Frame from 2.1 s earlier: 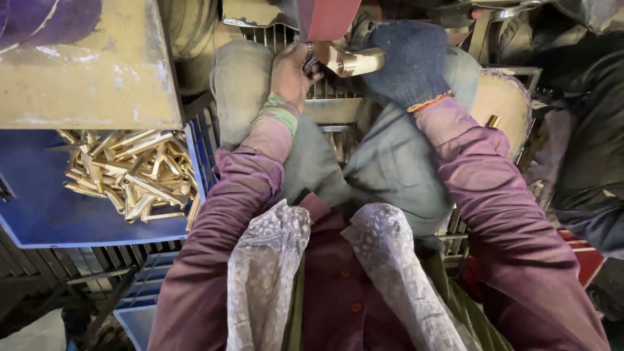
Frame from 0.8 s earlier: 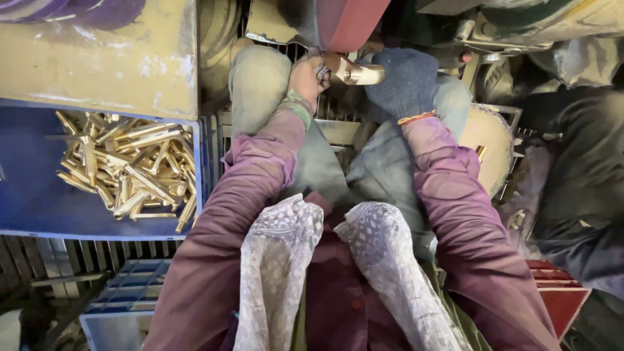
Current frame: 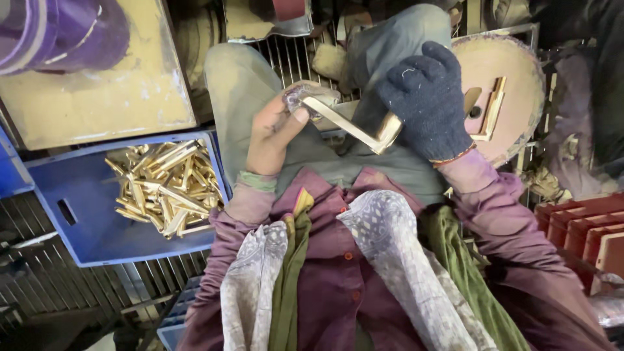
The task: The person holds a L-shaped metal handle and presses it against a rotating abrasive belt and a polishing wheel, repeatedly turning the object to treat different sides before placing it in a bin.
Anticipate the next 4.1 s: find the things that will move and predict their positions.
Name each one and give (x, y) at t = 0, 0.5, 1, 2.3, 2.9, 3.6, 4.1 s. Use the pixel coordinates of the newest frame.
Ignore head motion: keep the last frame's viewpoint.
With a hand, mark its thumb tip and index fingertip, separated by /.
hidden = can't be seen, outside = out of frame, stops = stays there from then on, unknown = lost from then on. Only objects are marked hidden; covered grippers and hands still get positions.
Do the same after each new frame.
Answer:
L-shaped brass handle: (359, 134) (340, 139) (330, 147) (139, 216) hidden hidden hidden
L-shaped brass handle: hidden hidden hidden (152, 211) (152, 211) (152, 211) (157, 197)
small worn grey-purple cloth pad: (300, 97) (288, 123) (276, 136) hidden hidden hidden hidden
left hand: (306, 113)/(313, 87) (288, 129)/(305, 109) (281, 137)/(294, 125) (153, 229)/(151, 233) (210, 204)/(208, 209) (160, 206)/(141, 217) (184, 191)/(178, 200)
right hand: (393, 97)/(381, 89) (350, 157)/(347, 130) (342, 167)/(337, 138) (321, 154)/(314, 142) (318, 158)/(313, 146) (325, 153)/(318, 144) unknown

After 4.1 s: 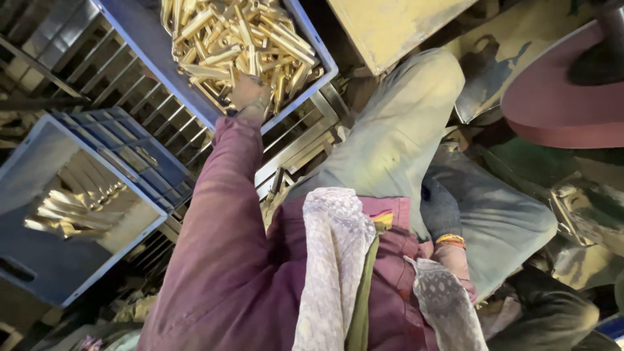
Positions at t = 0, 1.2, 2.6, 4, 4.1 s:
L-shaped brass handle: (253, 64) outside (591, 198) outside outside
small worn grey-purple cloth pad: hidden (483, 239) (512, 145) (545, 123) (548, 133)
left hand: (264, 78)/(249, 78) (479, 255)/(502, 220) (524, 139)/(528, 144) (552, 129)/(558, 129) (550, 141)/(557, 137)

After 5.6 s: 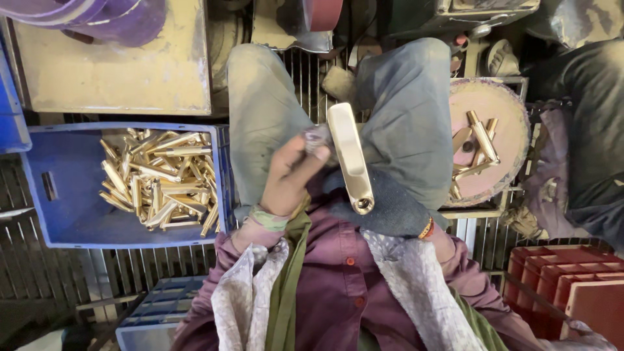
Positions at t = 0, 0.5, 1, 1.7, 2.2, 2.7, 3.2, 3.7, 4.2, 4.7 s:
L-shaped brass handle: (351, 159) (272, 163) (146, 197) hidden hidden hidden hidden hidden hidden hidden
L-shaped brass handle: (460, 139) (460, 139) (460, 139) (460, 139) (465, 155) (480, 150) (393, 164) (380, 172) (373, 185) (379, 185)
small worn grey-purple cloth pad: (315, 139) hidden hidden hidden (197, 163) (309, 152) (334, 157) (322, 163) (324, 149) (330, 151)
left hand: (322, 153)/(328, 135) (297, 218)/(295, 199) (150, 198)/(161, 195) (178, 185)/(178, 195) (170, 155)/(194, 153) (297, 153)/(309, 141) (337, 174)/(348, 147) (330, 181)/(337, 146) (329, 168)/(341, 144) (334, 171)/(349, 146)
right hand: (334, 214)/(331, 183) (268, 222)/(263, 172) (351, 180)/(345, 154) (443, 180)/(452, 180) (465, 169)/(475, 166) (489, 171)/(508, 157) (397, 177)/(414, 157) (382, 187)/(391, 165) (371, 226)/(377, 191) (371, 230)/(372, 197)

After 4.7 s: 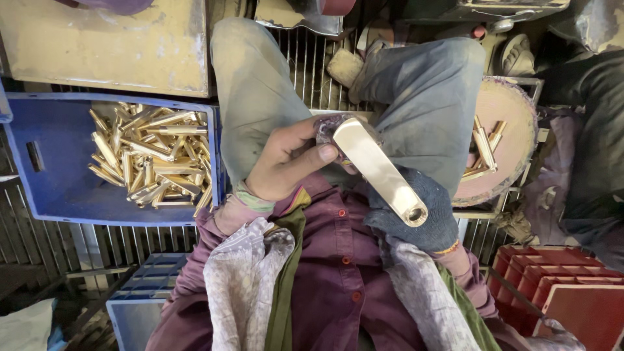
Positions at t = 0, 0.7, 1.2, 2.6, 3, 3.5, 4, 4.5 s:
L-shaped brass handle: (379, 172) (376, 173) (349, 163) (359, 44) (367, 48) (368, 44) (351, 40) (346, 40)
small worn grey-purple cloth pad: (330, 130) (323, 155) (301, 133) (318, 63) (330, 63) (325, 59) (314, 58) (312, 58)
left hand: (332, 152)/(352, 126) (326, 179)/(343, 138) (308, 155)/(327, 127) (307, 49)/(316, 45) (318, 51)/(327, 47) (316, 45)/(325, 45) (304, 43)/(315, 45) (302, 42)/(313, 43)
right hand: (365, 219)/(370, 184) (385, 201)/(387, 180) (360, 214)/(368, 181) (353, 57)/(351, 62) (362, 64)/(358, 64) (361, 57)/(362, 61) (348, 52)/(350, 62) (343, 51)/(344, 58)

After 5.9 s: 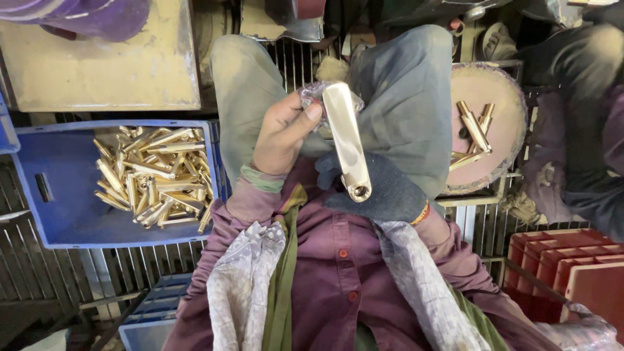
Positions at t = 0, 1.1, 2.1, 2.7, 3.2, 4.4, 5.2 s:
L-shaped brass handle: (347, 141) (325, 155) (340, 128) (333, 74) (322, 68) (211, 161) hidden
small worn grey-purple cloth pad: (317, 97) (308, 108) (316, 92) (304, 71) (296, 78) (150, 144) hidden
left hand: (315, 108)/(332, 91) (299, 116)/(317, 102) (306, 84)/(320, 80) (301, 57)/(310, 58) (290, 62)/(297, 60) (168, 152)/(166, 134) (120, 204)/(125, 204)
right hand: (330, 206)/(325, 169) (345, 195)/(341, 171) (376, 135)/(382, 119) (361, 76)/(366, 65) unknown

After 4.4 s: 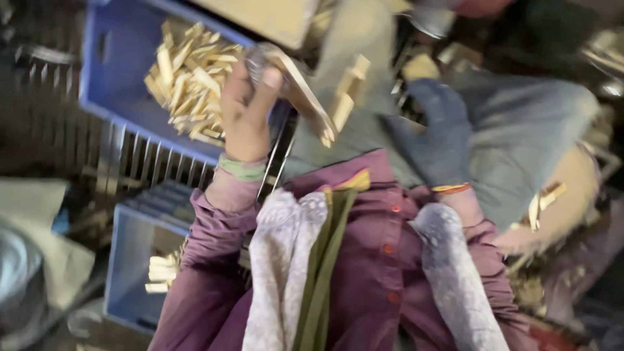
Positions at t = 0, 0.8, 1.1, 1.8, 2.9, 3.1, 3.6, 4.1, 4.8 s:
L-shaped brass handle: (544, 183) (544, 183) (544, 183) (544, 183) (554, 208) outside (566, 188) (481, 160) (468, 174)
small worn grey-purple cloth pad: (260, 62) hidden hidden (433, 111) (457, 108) (471, 116) (519, 160) (453, 150) (453, 159)
left hand: (274, 77)/(276, 59) (174, 119)/(177, 121) (257, 103)/(260, 103) (441, 96)/(442, 102) (468, 90)/(470, 97) (487, 93)/(487, 107) (523, 157)/(534, 147) (469, 161)/(466, 138) (460, 149)/(464, 151)
right hand: (392, 123)/(407, 99) (366, 136)/(377, 125) (370, 134)/(382, 125) (529, 213)/(557, 223) (548, 226)/(559, 230) (622, 250)/outside outside (573, 193)/outside (496, 203)/(509, 187)

